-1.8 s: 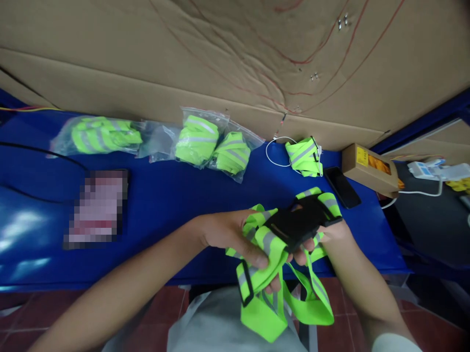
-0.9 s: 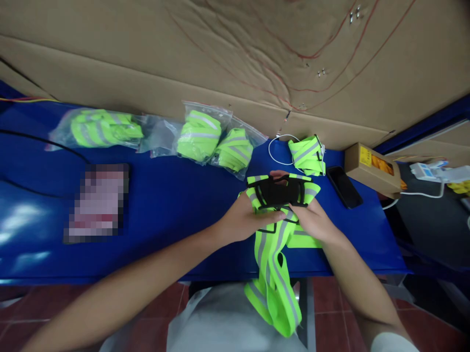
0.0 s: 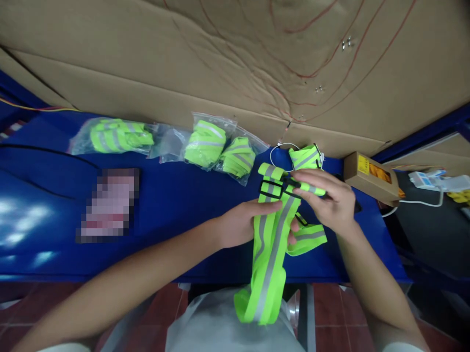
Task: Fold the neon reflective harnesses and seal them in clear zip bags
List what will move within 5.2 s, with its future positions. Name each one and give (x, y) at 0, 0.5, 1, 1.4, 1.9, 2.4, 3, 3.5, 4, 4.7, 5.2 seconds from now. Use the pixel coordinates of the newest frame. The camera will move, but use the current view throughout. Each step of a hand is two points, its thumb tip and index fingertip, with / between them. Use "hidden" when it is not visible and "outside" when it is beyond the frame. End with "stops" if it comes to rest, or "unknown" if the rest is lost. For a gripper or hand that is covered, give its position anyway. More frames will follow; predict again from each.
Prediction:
neon reflective harness with black buckle: (278, 230) (266, 233) (276, 239) (287, 238) (288, 229) (306, 219) (331, 195) (340, 191) (343, 184) (336, 184) (328, 208)
left hand: (285, 210)/(299, 221) (275, 200)/(282, 204) (278, 243)/(300, 240) (288, 273)/(304, 268) (290, 267)/(303, 263) (294, 242)/(296, 222) (279, 240)/(283, 221) (280, 232)/(278, 204) (266, 221)/(274, 210) (254, 208)/(261, 202) (269, 220)/(276, 201)
right hand: (295, 188)/(295, 173) (284, 214)/(279, 184) (295, 211)/(293, 187) (319, 200)/(310, 190) (315, 185)/(302, 172) (342, 174)/(333, 172) (381, 167)/(376, 162) (408, 164)/(409, 151) (399, 165)/(416, 160) (403, 163)/(401, 150) unknown

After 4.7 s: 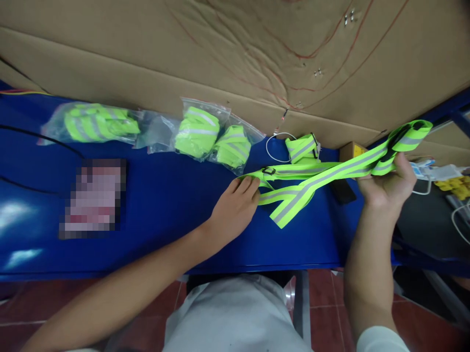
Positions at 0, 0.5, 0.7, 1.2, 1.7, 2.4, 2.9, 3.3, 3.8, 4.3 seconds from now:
neon reflective harness with black buckle: (334, 172) (329, 194) (269, 204) (255, 196) (285, 198) (253, 221) (261, 217) (270, 221) (264, 206) (247, 179)
left hand: (251, 197)/(258, 191) (268, 207)/(275, 188) (252, 237)/(272, 144) (270, 182)/(275, 180) (285, 230)/(299, 236) (269, 191)/(282, 214) (280, 218)/(287, 215) (283, 224)/(295, 220) (272, 200)/(278, 189) (256, 172)/(258, 176)

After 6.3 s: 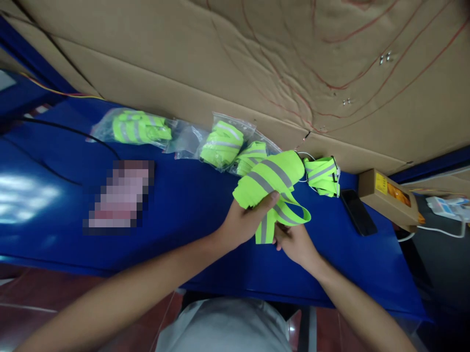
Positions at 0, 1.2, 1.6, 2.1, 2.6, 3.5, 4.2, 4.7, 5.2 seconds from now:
neon reflective harness with black buckle: (270, 186) (265, 185) (271, 200) (271, 205) (284, 229) (288, 226) (280, 231) (292, 237) (292, 232)
left hand: (279, 192)/(275, 186) (274, 186)/(271, 185) (283, 200)/(279, 189) (284, 203)/(278, 196) (297, 234)/(293, 218) (290, 242)/(294, 223) (291, 255)/(292, 236) (304, 251)/(301, 239) (296, 248)/(295, 236)
right hand: (265, 227)/(269, 235) (273, 212)/(274, 226) (302, 203)/(298, 202) (283, 219)/(289, 234) (301, 226)/(290, 194) (288, 220)/(291, 201) (279, 230)/(278, 200) (289, 230)/(300, 215) (294, 231)/(299, 220)

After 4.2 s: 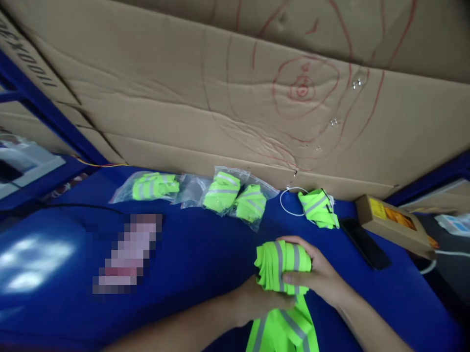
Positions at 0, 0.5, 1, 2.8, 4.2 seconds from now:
neon reflective harness with black buckle: (283, 276) (294, 282) (293, 276) (295, 255) (310, 240)
left hand: (299, 306)/(298, 281) (306, 298)/(305, 284) (300, 295)/(299, 280) (270, 239)/(266, 216) (272, 209)/(281, 209)
right hand: (280, 275)/(278, 241) (291, 274)/(297, 256) (295, 275)/(295, 262) (294, 262)/(295, 243) (312, 234)/(311, 221)

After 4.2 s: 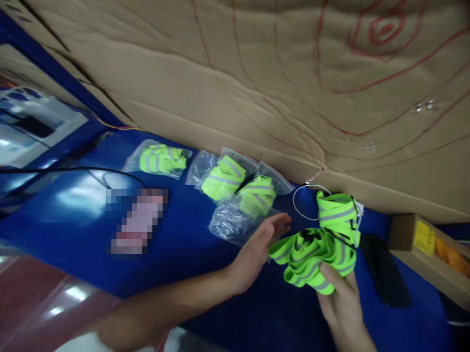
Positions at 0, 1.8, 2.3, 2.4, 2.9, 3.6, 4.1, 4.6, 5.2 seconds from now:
neon reflective harness with black buckle: (316, 259) hidden hidden hidden (299, 273) (291, 268) (285, 272) (284, 283) (276, 285)
clear zip bag: (236, 221) (236, 221) (236, 221) (236, 221) (236, 221) (214, 240) (232, 244) (237, 247) (235, 254)
left hand: (275, 225)/(289, 218) outside/(289, 246) (180, 231)/(166, 204) (165, 226)/(153, 204) (181, 254)/(188, 232) (237, 286)/(253, 241) (256, 296)/(281, 254) (264, 298)/(285, 247) (263, 304)/(284, 245)

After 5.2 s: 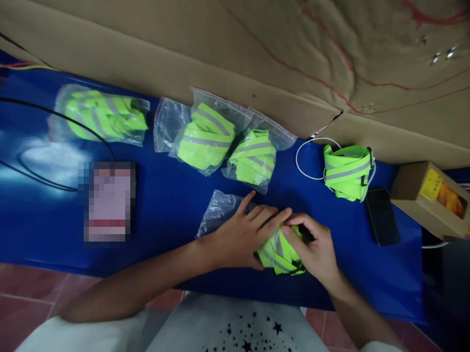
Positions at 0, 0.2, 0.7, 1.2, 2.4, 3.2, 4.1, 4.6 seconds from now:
neon reflective harness with black buckle: (281, 250) (281, 242) (280, 242) (276, 240) (281, 241) (277, 225) (258, 209) (232, 220)
clear zip bag: (234, 227) (232, 222) (231, 222) (228, 224) (232, 228) (235, 219) (250, 211) (246, 221)
left hand: (268, 263)/(288, 210) (271, 249)/(282, 200) (273, 258)/(281, 208) (273, 247)/(270, 210) (270, 250)/(284, 205) (272, 234)/(296, 201) (285, 219)/(310, 184) (284, 226)/(306, 217)
right hand: (285, 228)/(286, 227) (286, 234)/(280, 217) (277, 241)/(282, 223) (283, 243)/(275, 228) (278, 233)/(279, 224) (286, 239)/(287, 212) (293, 231)/(292, 213) (268, 266)/(263, 245)

